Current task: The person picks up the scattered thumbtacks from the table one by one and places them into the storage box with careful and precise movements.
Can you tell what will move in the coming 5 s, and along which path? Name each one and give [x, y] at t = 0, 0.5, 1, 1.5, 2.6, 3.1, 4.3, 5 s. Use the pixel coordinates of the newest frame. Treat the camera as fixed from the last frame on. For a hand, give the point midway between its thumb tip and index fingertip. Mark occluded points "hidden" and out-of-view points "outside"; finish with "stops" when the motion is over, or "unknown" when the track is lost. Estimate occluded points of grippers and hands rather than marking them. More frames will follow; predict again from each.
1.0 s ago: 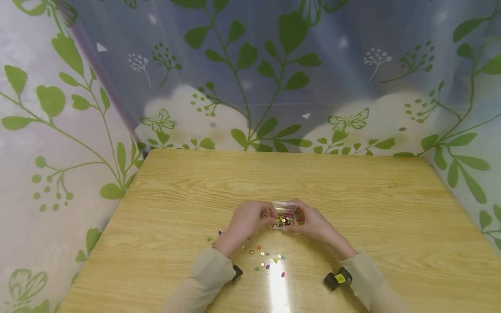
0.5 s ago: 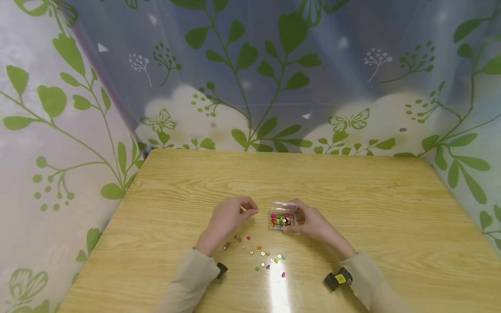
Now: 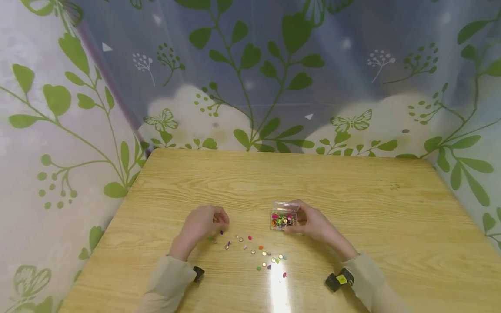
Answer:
left hand: [229, 222] [231, 218] [258, 216] [278, 210] [215, 228] [215, 230] [277, 209] [233, 220]

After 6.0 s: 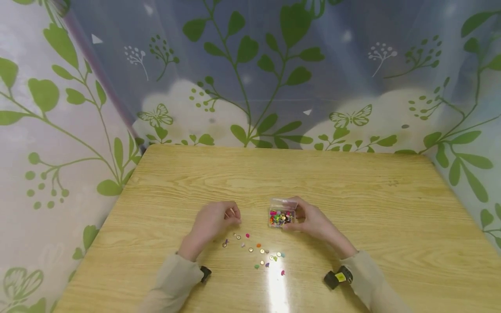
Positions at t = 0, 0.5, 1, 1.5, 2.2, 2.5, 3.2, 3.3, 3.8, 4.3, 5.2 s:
small grey thumbtack: [213, 240] [213, 240] [213, 240] [213, 240] [215, 241] [221, 230] hidden hidden hidden hidden hidden
left hand: [240, 217] [267, 210] [266, 205] [230, 214] [217, 236] [223, 226] [270, 210] [274, 210] [265, 207] [237, 227] [247, 219]

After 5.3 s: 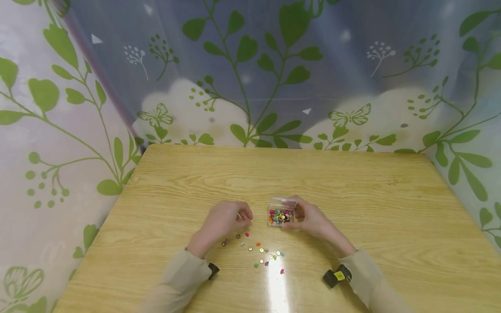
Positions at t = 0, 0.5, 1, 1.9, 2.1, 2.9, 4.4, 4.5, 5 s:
silver thumbtack: [224, 243] [224, 243] [224, 243] [224, 243] [224, 243] hidden [226, 246] [224, 246] [229, 232]
left hand: [251, 219] [280, 213] [268, 209] [231, 236] [232, 234] [264, 217] [228, 237] [226, 240] [231, 227]

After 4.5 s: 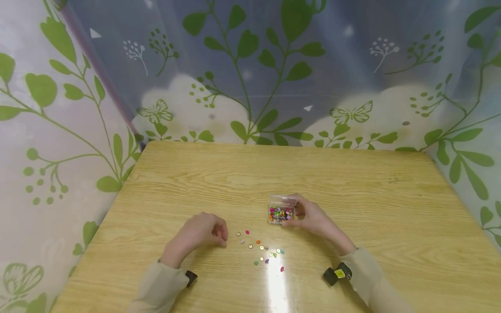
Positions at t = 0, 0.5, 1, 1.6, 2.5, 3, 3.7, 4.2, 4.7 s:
silver thumbtack: [225, 243] [230, 230] hidden hidden hidden hidden hidden hidden hidden
left hand: [227, 237] [232, 224] [252, 220] [280, 204] [250, 229] [256, 219] [286, 207] [283, 204] [245, 224]

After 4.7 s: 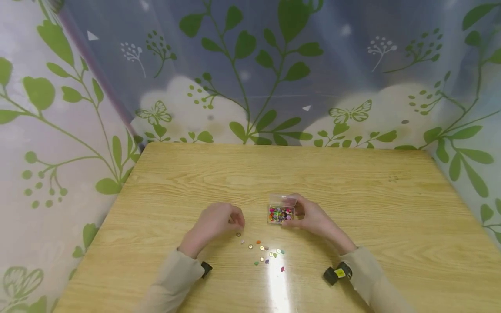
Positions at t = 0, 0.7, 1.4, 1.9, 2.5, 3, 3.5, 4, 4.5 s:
white thumbtack: [242, 242] [242, 242] [242, 242] [242, 242] [242, 242] [245, 242] [254, 228] hidden hidden
left hand: [244, 225] [244, 218] [269, 209] [269, 206] [247, 231] [246, 237] [256, 222] [275, 208] [272, 206]

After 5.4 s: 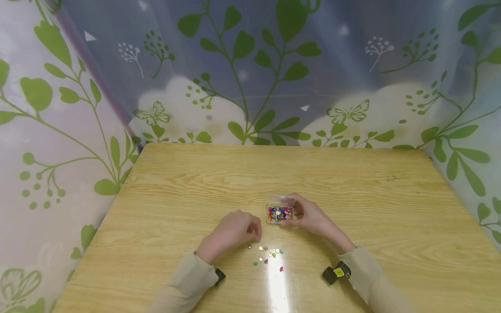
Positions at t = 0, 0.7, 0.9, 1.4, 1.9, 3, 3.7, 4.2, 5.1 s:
silver thumbtack: [250, 247] [250, 247] [250, 247] [250, 247] [250, 248] [262, 226] hidden hidden hidden
left hand: [258, 234] [278, 213] [278, 209] [260, 222] [250, 243] [262, 222] [282, 208] [269, 217] [267, 236]

